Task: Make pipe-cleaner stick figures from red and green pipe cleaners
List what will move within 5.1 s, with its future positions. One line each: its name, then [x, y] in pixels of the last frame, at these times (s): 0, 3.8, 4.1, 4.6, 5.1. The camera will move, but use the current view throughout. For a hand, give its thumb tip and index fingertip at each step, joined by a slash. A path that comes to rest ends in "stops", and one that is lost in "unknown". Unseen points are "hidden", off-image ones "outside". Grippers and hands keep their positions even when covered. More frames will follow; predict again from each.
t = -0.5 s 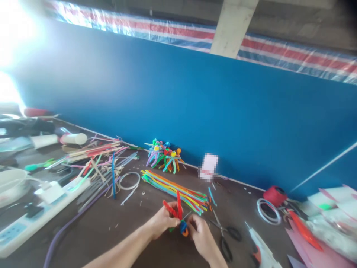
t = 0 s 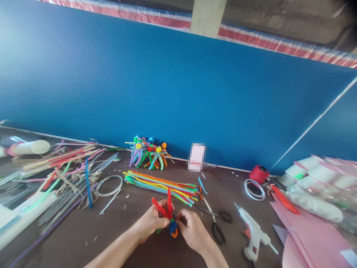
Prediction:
red, blue and orange pipe-cleaner figure: [170, 216] [167, 209] [168, 210] stops
green pipe cleaner: [176, 217] [191, 219] [182, 214] [193, 220] [193, 224]
left hand: [169, 223]/[172, 209] [169, 214]/[171, 203] [170, 215]/[172, 203] stops
right hand: [178, 219]/[176, 225] [201, 206]/[200, 200] [184, 212]/[181, 210] [180, 217]/[174, 213] [180, 219]/[173, 215]

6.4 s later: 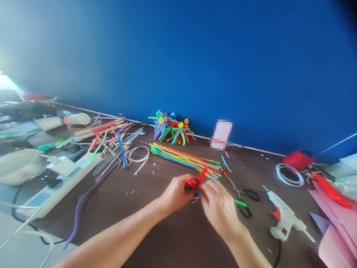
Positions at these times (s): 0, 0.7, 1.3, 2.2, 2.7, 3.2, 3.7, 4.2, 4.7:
red, blue and orange pipe-cleaner figure: [196, 185] [198, 192] [196, 185] [198, 189] [199, 189] [198, 192] [195, 186] [195, 186] [198, 192]
green pipe cleaner: [224, 197] [203, 196] [220, 198] [221, 202] [202, 194] [208, 192] [201, 191] [225, 208] [210, 196]
left hand: [192, 191]/[200, 185] [200, 198]/[199, 187] [197, 189]/[195, 181] [202, 194]/[198, 184] [200, 188]/[199, 185] [203, 197]/[199, 188] [200, 190]/[195, 183] [200, 191]/[195, 185] [196, 199]/[199, 195]
right hand: [204, 192]/[199, 193] [204, 196]/[205, 198] [205, 194]/[201, 194] [202, 190]/[202, 197] [202, 189]/[202, 197] [200, 191]/[204, 201] [203, 195]/[201, 194] [206, 197]/[202, 201] [205, 196]/[200, 195]

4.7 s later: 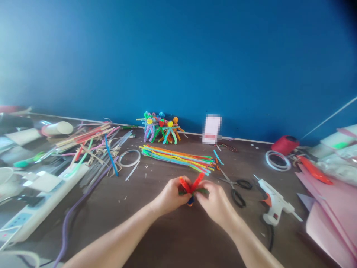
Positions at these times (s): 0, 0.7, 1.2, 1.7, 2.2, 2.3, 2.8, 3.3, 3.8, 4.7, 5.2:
red, blue and orange pipe-cleaner figure: [191, 190] [192, 196] [187, 186] [187, 187] [188, 190] [188, 190] [191, 197] [186, 185] [189, 195] [183, 183] [183, 184]
green pipe cleaner: [203, 191] [217, 217] [212, 208] [209, 200] [200, 191] [201, 192] [217, 219] [193, 190] [196, 196] [191, 189] [198, 221]
left hand: [189, 196]/[192, 192] [194, 203]/[194, 198] [193, 189]/[188, 184] [190, 192]/[190, 189] [192, 196]/[191, 186] [192, 197]/[192, 188] [195, 204]/[192, 195] [192, 189]/[187, 182] [190, 202]/[192, 197] [188, 185]/[184, 182] [188, 188]/[184, 181]
right hand: [198, 192]/[193, 192] [196, 196]/[198, 198] [196, 190]/[197, 197] [198, 195]/[194, 196] [199, 192]/[194, 192] [199, 192]/[194, 193] [198, 201]/[201, 202] [197, 195]/[192, 196] [199, 194]/[197, 197] [198, 194]/[190, 194] [201, 188]/[195, 186]

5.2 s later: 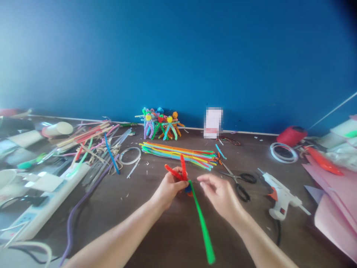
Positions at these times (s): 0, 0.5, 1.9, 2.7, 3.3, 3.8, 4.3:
red, blue and orange pipe-cleaner figure: [185, 179] [187, 183] [189, 190] [182, 182] [184, 185] [184, 185] [183, 182]
green pipe cleaner: [200, 217] [206, 227] [205, 169] [215, 183] [215, 185] [212, 179] [215, 190]
left hand: [190, 183]/[185, 177] [192, 187]/[187, 180] [190, 197]/[195, 191] [189, 186]/[184, 179] [189, 189]/[187, 187] [192, 190]/[186, 183] [191, 183]/[186, 180]
right hand: [202, 184]/[197, 182] [199, 189]/[194, 186] [196, 192]/[203, 196] [196, 184]/[196, 184] [198, 189]/[194, 191] [198, 183]/[204, 187] [195, 189]/[195, 194]

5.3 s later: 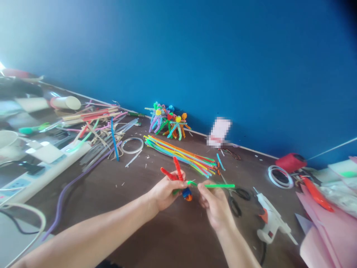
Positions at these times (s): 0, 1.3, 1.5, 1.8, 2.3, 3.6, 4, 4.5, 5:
red, blue and orange pipe-cleaner figure: [181, 182] [191, 183] [191, 186] [194, 188] [196, 188] [184, 198] [183, 194] [180, 188] [180, 188]
green pipe cleaner: [213, 186] [197, 184] [199, 185] [201, 186] [202, 187] [193, 191] [191, 195] [201, 195] [207, 219]
left hand: [188, 185]/[184, 179] [184, 172]/[194, 171] [185, 174]/[194, 173] [188, 178]/[194, 174] [184, 176]/[191, 173] [192, 198]/[192, 199] [193, 193]/[192, 193] [192, 187]/[193, 190] [191, 189]/[190, 189]
right hand: [200, 184]/[203, 193] [198, 184]/[197, 194] [196, 186]/[196, 196] [200, 185]/[202, 196] [202, 184]/[203, 192] [200, 188]/[195, 180] [197, 190]/[195, 191] [200, 192]/[196, 193] [203, 196]/[193, 194]

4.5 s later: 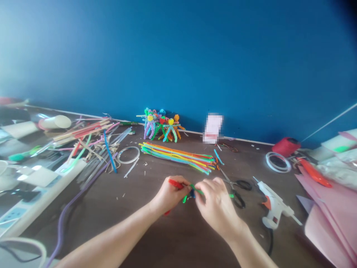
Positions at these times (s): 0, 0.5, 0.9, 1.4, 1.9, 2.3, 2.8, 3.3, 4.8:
red, blue and orange pipe-cleaner figure: [181, 189] [180, 190] [180, 197] [181, 202] [180, 191] stops
green pipe cleaner: [202, 193] [210, 216] [215, 217] [203, 175] [213, 183] [198, 179] [213, 182] [201, 179] [210, 190]
left hand: [192, 187]/[193, 189] [191, 189]/[190, 189] [189, 197]/[189, 198] [189, 198]/[192, 203] [190, 187]/[190, 189] [187, 193]/[190, 196] [192, 187]/[191, 189] [188, 195]/[194, 198] [191, 188]/[193, 185]
right hand: [200, 190]/[196, 192] [203, 194]/[193, 194] [198, 195]/[192, 191] [198, 195]/[199, 199] [196, 186]/[197, 189] [196, 188]/[195, 193] [197, 184]/[199, 188] [196, 189]/[196, 195] [198, 186]/[197, 192]

